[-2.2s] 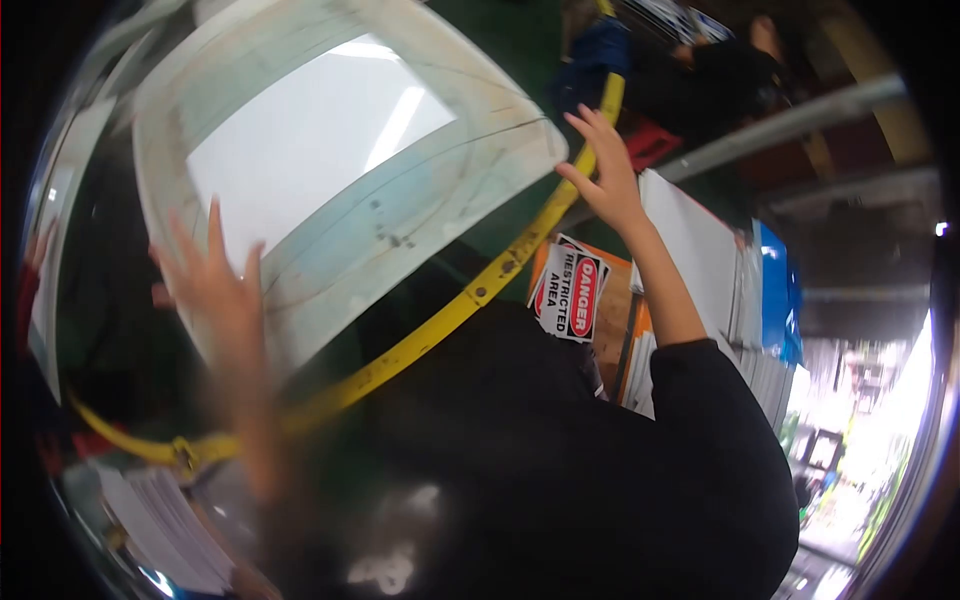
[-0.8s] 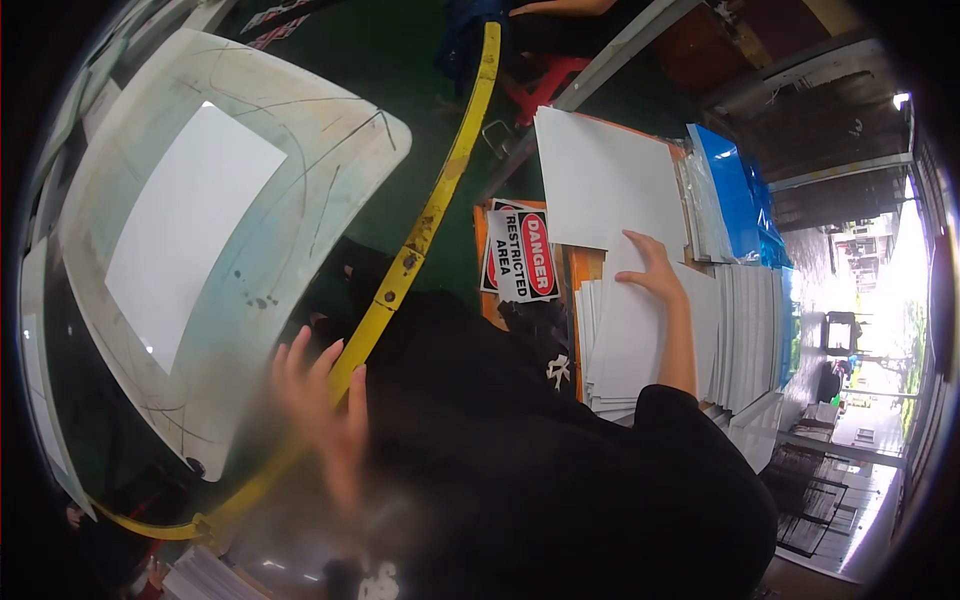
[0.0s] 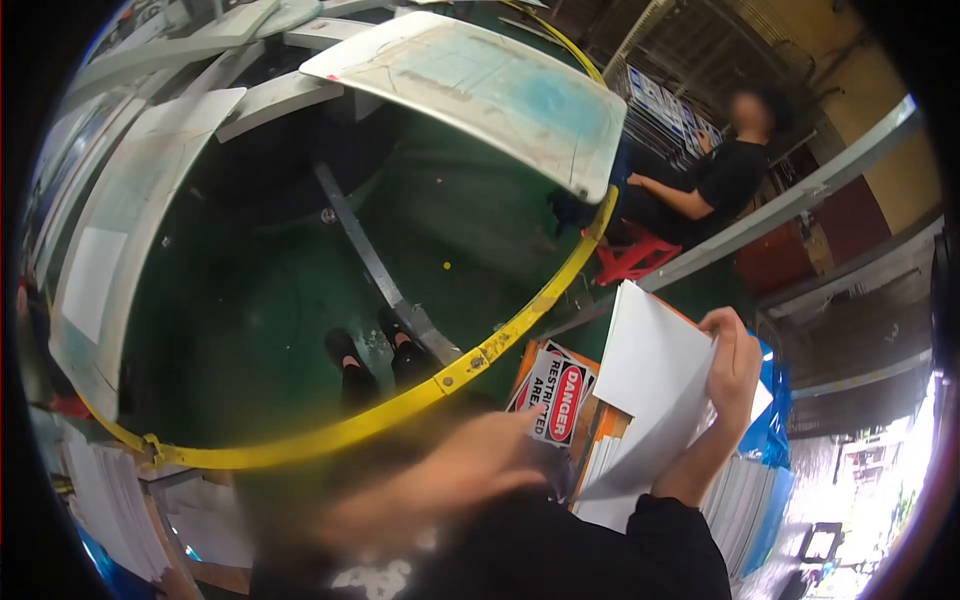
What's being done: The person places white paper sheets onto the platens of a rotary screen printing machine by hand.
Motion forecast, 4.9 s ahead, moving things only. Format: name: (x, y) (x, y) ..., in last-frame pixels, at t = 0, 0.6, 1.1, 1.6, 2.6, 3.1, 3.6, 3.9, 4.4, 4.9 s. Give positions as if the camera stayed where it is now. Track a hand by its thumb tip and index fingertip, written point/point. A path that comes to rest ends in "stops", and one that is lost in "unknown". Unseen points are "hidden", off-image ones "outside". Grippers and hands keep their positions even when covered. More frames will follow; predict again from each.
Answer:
glossy white paper sheet: (667, 427) (393, 229) (273, 204) (278, 219) (298, 222) (302, 217) (321, 212) stops
left hand: (533, 476)/(539, 417) (323, 357)/(294, 314) (246, 283)/(214, 248) (247, 289)/(219, 257) (251, 292)/(226, 259) (251, 293)/(226, 260) (297, 377)/(284, 347) (369, 388)/(373, 373) (410, 422)/(425, 416) (422, 422)/(435, 417)
right hand: (730, 315)/(710, 331) (599, 262)/(633, 243) (385, 206)/(426, 156) (381, 217)/(420, 173) (392, 228)/(434, 187) (379, 229)/(396, 198) (577, 367)/(581, 344) (632, 456)/(643, 408) (640, 446)/(663, 404) (665, 428)/(681, 410)

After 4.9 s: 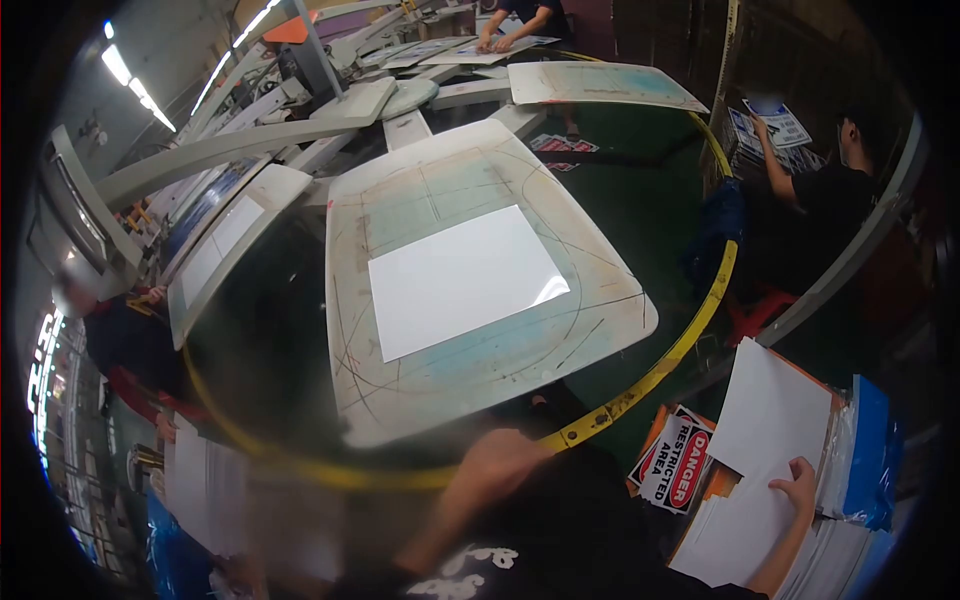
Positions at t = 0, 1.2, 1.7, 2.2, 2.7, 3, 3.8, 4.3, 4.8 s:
glossy white paper sheet: (738, 537) (617, 356) (517, 285) (453, 278) (460, 286) (461, 288) (466, 284) (469, 277) (469, 277)
left hand: (534, 459)/(546, 455) (543, 425)/(543, 409) (435, 351)/(412, 330) (394, 330)/(372, 299) (396, 334)/(375, 305) (397, 334)/(375, 305) (395, 333)/(375, 307) (415, 337)/(405, 286) (519, 427)/(516, 385)
right hand: (770, 489)/(788, 470) (653, 298)/(696, 229) (621, 310)/(648, 280) (522, 278)/(551, 243) (517, 280)/(547, 249) (518, 285)/(546, 251) (527, 281)/(548, 246) (604, 364)/(604, 331) (734, 527)/(765, 477)

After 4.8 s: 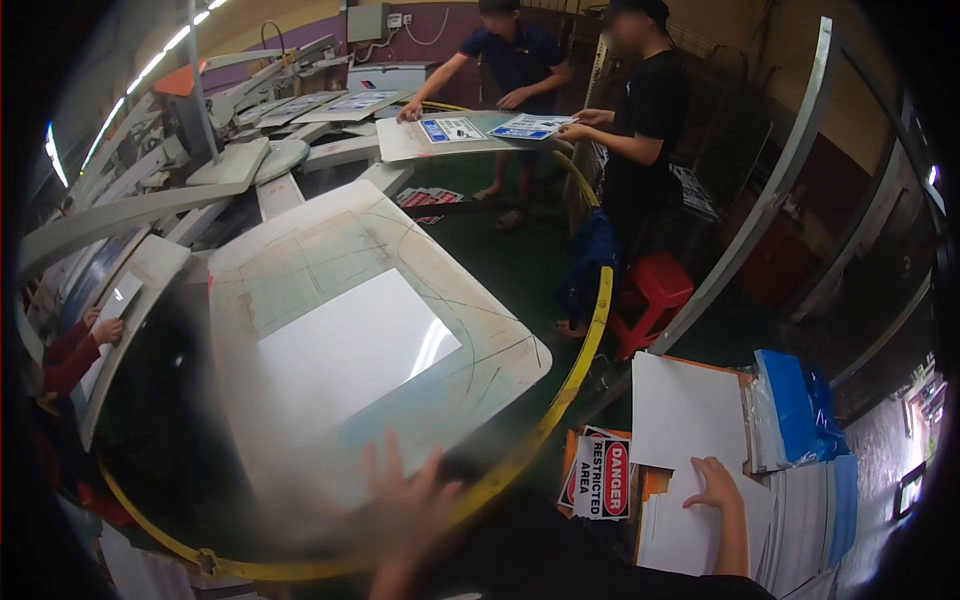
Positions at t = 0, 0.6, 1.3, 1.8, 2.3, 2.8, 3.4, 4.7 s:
glossy white paper sheet: (698, 525) (696, 513) (695, 462) (576, 424) (466, 386) (478, 459) (501, 484) (521, 504)
left hand: (449, 490)/(436, 452) (460, 506)/(446, 474) (618, 526)/(606, 468) (523, 495)/(523, 482) (426, 479)/(393, 452) (403, 504)/(382, 472) (359, 508)/(360, 490) (374, 539)/(365, 518)
right hand: (683, 512)/(696, 463) (705, 459)/(715, 450) (664, 378)/(675, 372) (590, 411)/(651, 319) (622, 358)/(627, 345) (630, 364)/(622, 357) (616, 388)/(603, 377) (579, 428)/(586, 418)

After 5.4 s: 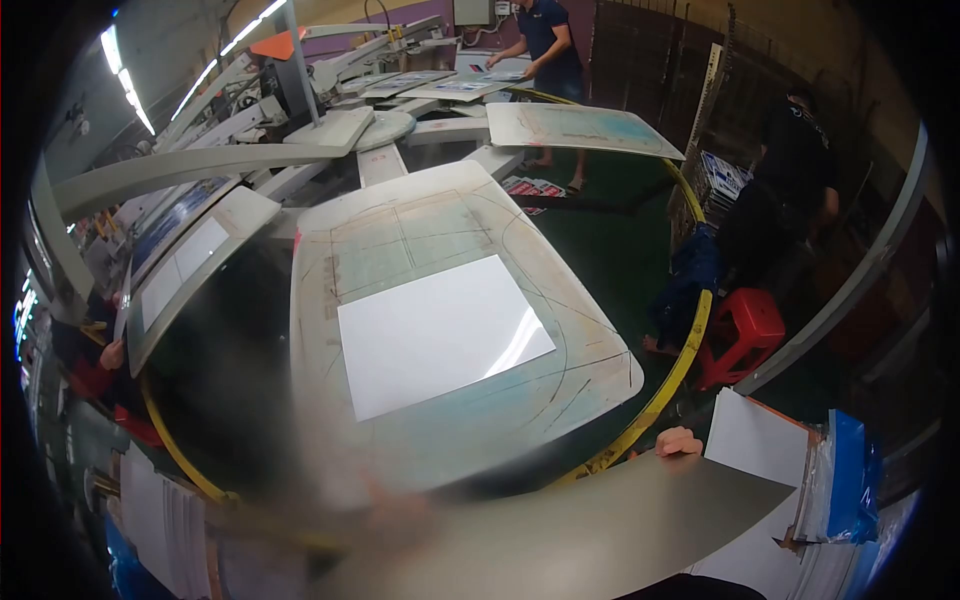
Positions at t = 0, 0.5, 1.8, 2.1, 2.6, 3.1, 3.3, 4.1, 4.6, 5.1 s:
glossy white paper sheet: (562, 532) (560, 529) (543, 512) (542, 511) (547, 512) (547, 514) (549, 500) (476, 398) (409, 343) (404, 344)
left hand: (415, 541)/(402, 519) (416, 533)/(403, 515) (420, 519)/(399, 503) (415, 511)/(400, 505) (416, 528)/(405, 513) (426, 521)/(402, 508) (427, 505)/(403, 503) (404, 470)/(378, 449) (373, 397)/(337, 357) (370, 393)/(338, 357)
right hand: (669, 464)/(664, 450) (670, 454)/(660, 444) (626, 437)/(657, 434) (626, 437)/(654, 435) (647, 433)/(652, 442) (638, 432)/(654, 434) (647, 427)/(651, 438) (613, 385)/(634, 376) (519, 340)/(552, 299) (502, 337)/(535, 299)

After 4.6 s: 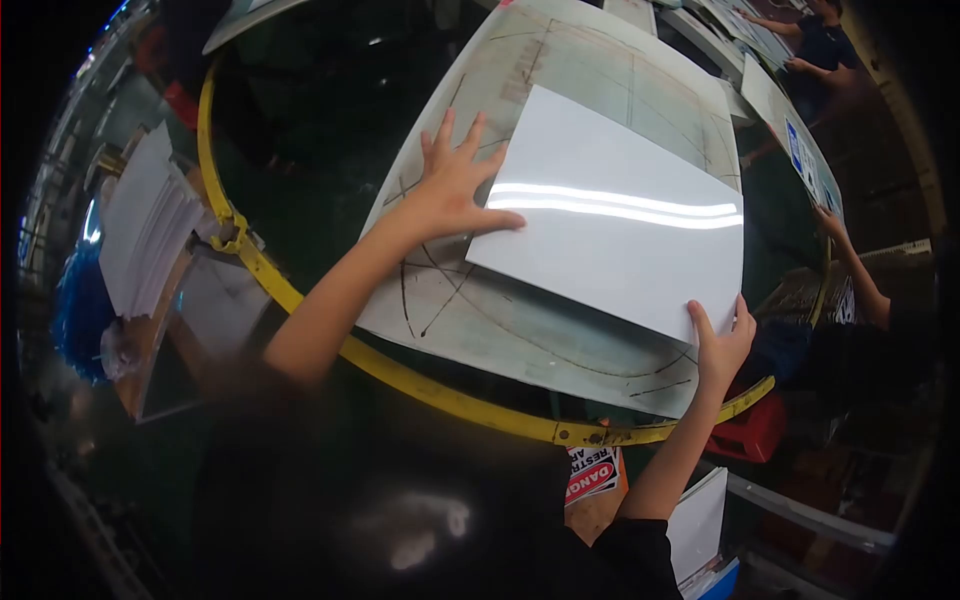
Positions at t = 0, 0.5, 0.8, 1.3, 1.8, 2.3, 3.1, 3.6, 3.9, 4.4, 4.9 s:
glossy white paper sheet: (615, 214) (595, 203) (591, 203) (587, 203) (609, 205) (653, 250) stops
glossy white paper sheet: hidden hidden hidden hidden hidden outside outside outside outside (733, 453) (654, 383)
left hand: (518, 232)/(501, 151) (506, 217)/(491, 148) (509, 219)/(494, 149) (508, 216)/(499, 159) (510, 207)/(507, 147) (512, 421)/(507, 378) (576, 499)/(598, 479) (575, 512)/(597, 497) (586, 548)/(609, 524) (617, 489)/(607, 477) (549, 433)/(553, 391)
right hand: (692, 305)/(739, 298) (676, 282)/(724, 279) (673, 281)/(721, 275) (669, 282)/(715, 277) (661, 302)/(682, 276) (620, 583)/(664, 556) (630, 583)/(653, 576) (681, 590)/outside (750, 574)/(736, 577) (703, 488)/(757, 409) (686, 482)/(716, 457)

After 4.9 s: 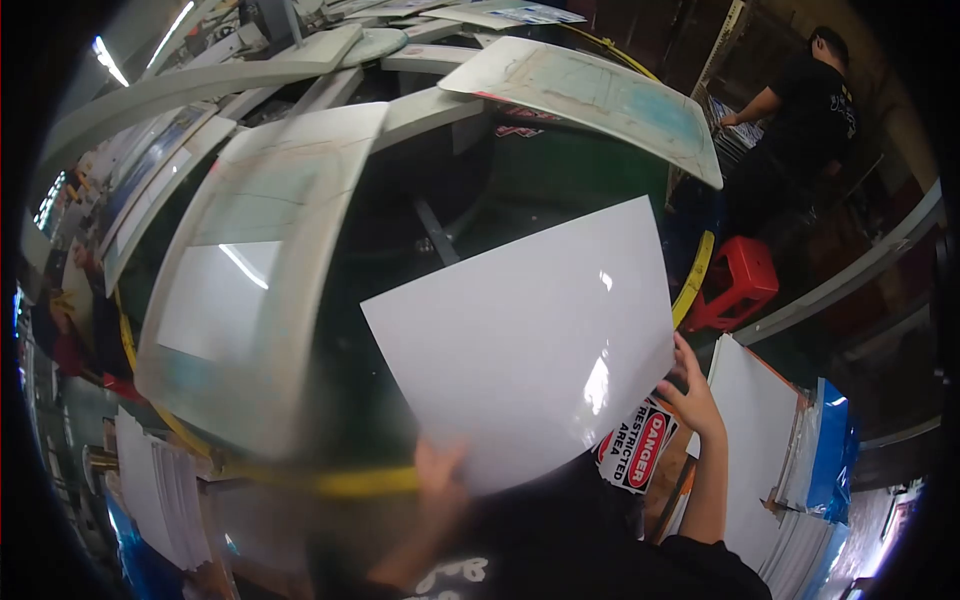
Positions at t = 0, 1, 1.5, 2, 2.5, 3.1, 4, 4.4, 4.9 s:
glossy white paper sheet: (533, 342) (402, 264) (381, 253) (374, 260) (366, 260) (366, 261) (426, 272) stops
left hand: (459, 444)/(446, 412) (364, 337)/(327, 283) (350, 327)/(315, 275) (351, 334)/(316, 280) (352, 332)/(320, 294) (350, 330)/(318, 291) (497, 493)/(512, 447) (543, 513)/(558, 461) (547, 517)/(558, 471)
right hand: (658, 385)/(675, 341) (572, 272)/(591, 219) (506, 266)/(538, 211) (503, 271)/(535, 217) (504, 272)/(532, 219) (507, 271)/(528, 219) (709, 509)/(728, 473) (716, 500)/(744, 470) (763, 473)/(774, 466)

